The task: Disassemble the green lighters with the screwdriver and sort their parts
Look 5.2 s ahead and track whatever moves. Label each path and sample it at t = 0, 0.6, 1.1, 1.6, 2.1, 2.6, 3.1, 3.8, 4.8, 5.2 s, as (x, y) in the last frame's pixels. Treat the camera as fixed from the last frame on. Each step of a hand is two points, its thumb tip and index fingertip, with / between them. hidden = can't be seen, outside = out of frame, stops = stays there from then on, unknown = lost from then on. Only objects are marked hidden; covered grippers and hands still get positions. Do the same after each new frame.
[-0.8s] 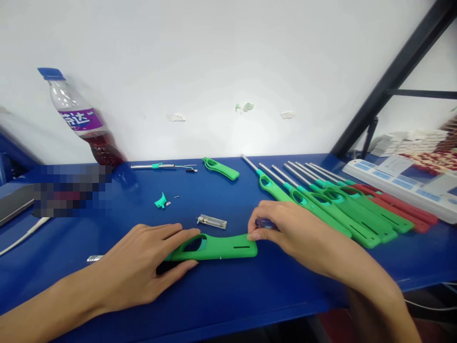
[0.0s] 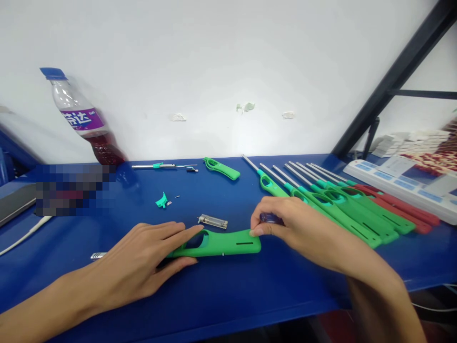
green lighter body: (221, 244) (222, 241) (220, 254) (221, 255) (220, 260) (206, 262) stops
small dark-handled screwdriver: (270, 218) (275, 213) (275, 210) (269, 208) (225, 225) (206, 234) (207, 232) (208, 232) (206, 237) (214, 229)
tiny screw: hidden hidden (254, 229) (247, 223) (205, 233) hidden hidden hidden hidden hidden
metal lighter nozzle with wires: (99, 255) (99, 253) (100, 250) (103, 253) (127, 255) (153, 257) stops
left hand: (194, 255)/(205, 230) (192, 255)/(206, 226) (194, 262)/(208, 237) (192, 260)/(207, 237) (188, 261)/(202, 237) (183, 241)/(190, 241) (176, 237)/(191, 235) (170, 240)/(189, 241) (169, 228)/(178, 238) (170, 225)/(181, 224)
right hand: (253, 227)/(253, 235) (254, 221)/(254, 228) (250, 219)/(253, 226) (242, 214)/(246, 221) (208, 224)/(206, 230) (197, 233)/(189, 237) (194, 230)/(190, 235) (182, 233)/(182, 237) (193, 232)/(175, 242) (206, 224)/(197, 241)

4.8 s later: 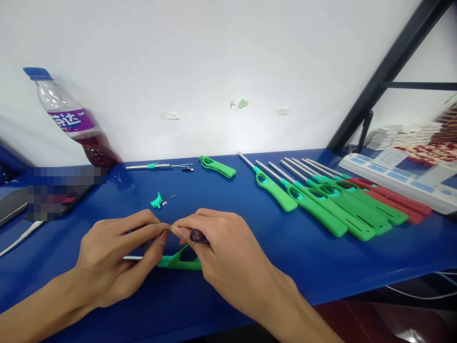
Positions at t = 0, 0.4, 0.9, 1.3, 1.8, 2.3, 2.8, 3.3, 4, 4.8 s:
green lighter body: (195, 263) (195, 263) (195, 263) (195, 263) (215, 264) (223, 248) (227, 239) (217, 243) (223, 250) (219, 251)
small dark-handled screwdriver: (199, 236) (208, 228) (251, 199) (280, 184) (247, 241) (264, 239) (273, 228) (258, 237) (234, 242) (222, 244)
metal lighter nozzle with wires: (134, 257) (134, 257) (134, 257) (134, 257) (125, 250) (116, 242) (106, 234) (112, 234) (116, 238) hidden
left hand: (162, 229)/(171, 238) (163, 225)/(174, 224) (160, 208)/(173, 201) (165, 204)/(166, 206) (171, 223)/(168, 235) (186, 256)/(185, 248) (177, 244)/(189, 238) (182, 244)/(192, 235) (180, 243)/(196, 239) (181, 244)/(187, 247)
right hand: (186, 231)/(167, 242) (199, 222)/(190, 241) (229, 190)/(218, 194) (249, 173)/(239, 183) (227, 275)/(233, 248) (241, 246)/(254, 257) (243, 261)/(238, 234) (221, 253)/(224, 238) (206, 271)/(216, 248) (195, 269)/(207, 242)

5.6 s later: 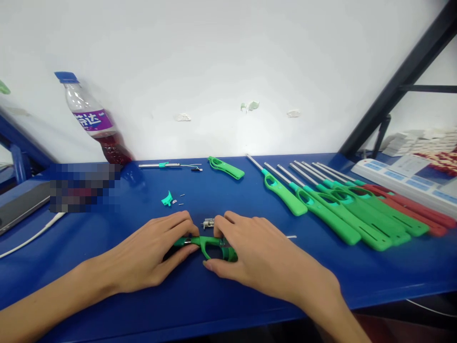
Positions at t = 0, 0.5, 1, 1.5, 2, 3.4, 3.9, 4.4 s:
green lighter body: (230, 252) (231, 252) (228, 260) (236, 257) (235, 257) (221, 260) stops
small dark-handled screwdriver: (228, 245) (229, 245) (243, 234) (278, 206) (264, 239) (249, 242) stops
green lighter cover half: hidden hidden (226, 224) (265, 205) (257, 212) stops
teal lighter trigger: hidden hidden hidden (221, 253) (221, 253) (205, 254) (205, 255) (196, 232)
clear fuel tank: hidden hidden hidden (254, 252) (249, 249) (233, 250) stops
metal lighter nozzle with wires: hidden hidden (187, 243) (185, 245) (190, 246) hidden hidden (164, 247)
left hand: (194, 243)/(196, 244) (194, 244)/(195, 245) (195, 245)/(193, 247) (192, 243)/(191, 247) (193, 252)/(207, 246) (187, 238)/(191, 250) (192, 244)/(193, 253) (179, 225)/(184, 231)
right hand: (209, 262)/(219, 247) (209, 255)/(221, 248) (218, 236)/(229, 229) (251, 208)/(261, 204) (247, 252)/(244, 245) (236, 257)/(237, 253) stops

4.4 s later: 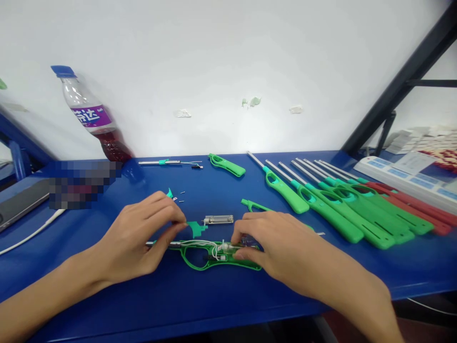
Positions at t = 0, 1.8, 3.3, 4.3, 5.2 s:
green lighter body: (221, 258) (212, 258) (211, 252) (211, 253) (216, 252)
small dark-handled screwdriver: (248, 241) (296, 231) (246, 216) (250, 236) (250, 237)
teal lighter trigger: (196, 229) (189, 207) stops
clear fuel tank: (233, 248) (265, 235) (229, 219) (240, 227) (240, 227)
metal lighter nozzle with wires: (164, 244) (101, 254) (94, 247) (101, 248) (111, 240)
left hand: (179, 222)/(185, 228) (194, 243)/(196, 254) (186, 223)/(197, 226) (190, 254)/(189, 262) (194, 249)/(194, 258)
right hand: (236, 252)/(237, 250) (271, 231)/(265, 235) (230, 218)/(224, 219) (228, 259)/(225, 239) (235, 256)/(231, 248)

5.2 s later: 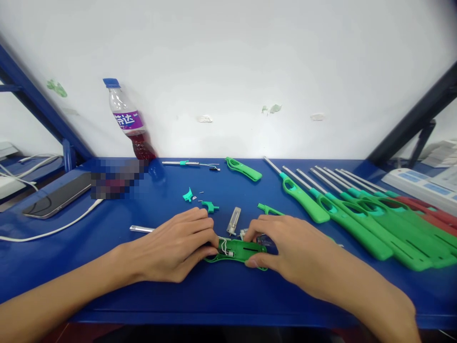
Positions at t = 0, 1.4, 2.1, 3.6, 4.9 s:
green lighter body: (234, 252) (255, 253) (255, 252) (256, 253) (268, 198)
small dark-handled screwdriver: (267, 241) (301, 244) (294, 240) (289, 237) (305, 200)
metal lighter nozzle with wires: (144, 230) (199, 242) (195, 199) hidden (186, 160)
left hand: (215, 246)/(214, 254) (207, 243)/(207, 247) (198, 204)/(204, 201) unknown
right hand: (252, 258)/(249, 249) (292, 265)/(276, 247) (290, 267)/(275, 247) (287, 269)/(274, 245) (287, 198)/(289, 197)

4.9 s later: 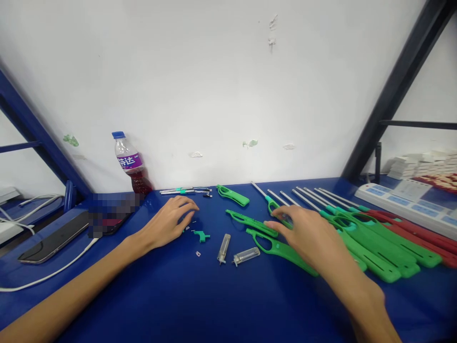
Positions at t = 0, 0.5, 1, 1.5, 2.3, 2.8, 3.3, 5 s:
green lighter body: (253, 224) (254, 224) (254, 224) (250, 222) (248, 219) (245, 211) (244, 205) (246, 199)
small dark-handled screwdriver: (287, 222) (296, 247) (287, 219) (267, 215) hidden hidden hidden hidden
green lighter cover half: (281, 251) (280, 254) (259, 221) (248, 217) (244, 216) (242, 208) (240, 203) (243, 196)
clear fuel tank: (247, 255) (247, 255) (240, 253) (231, 248) stops
left hand: (195, 213)/(199, 213) (212, 250)/(230, 237) (222, 278)/(242, 267) (215, 265)/(231, 262) stops
right hand: (271, 222)/(274, 220) (290, 258)/(287, 250) (272, 220)/(273, 222) (254, 226)/(259, 217) (254, 223)/(257, 217) (250, 214)/(254, 209) (249, 214)/(252, 205) (256, 209)/(259, 200)

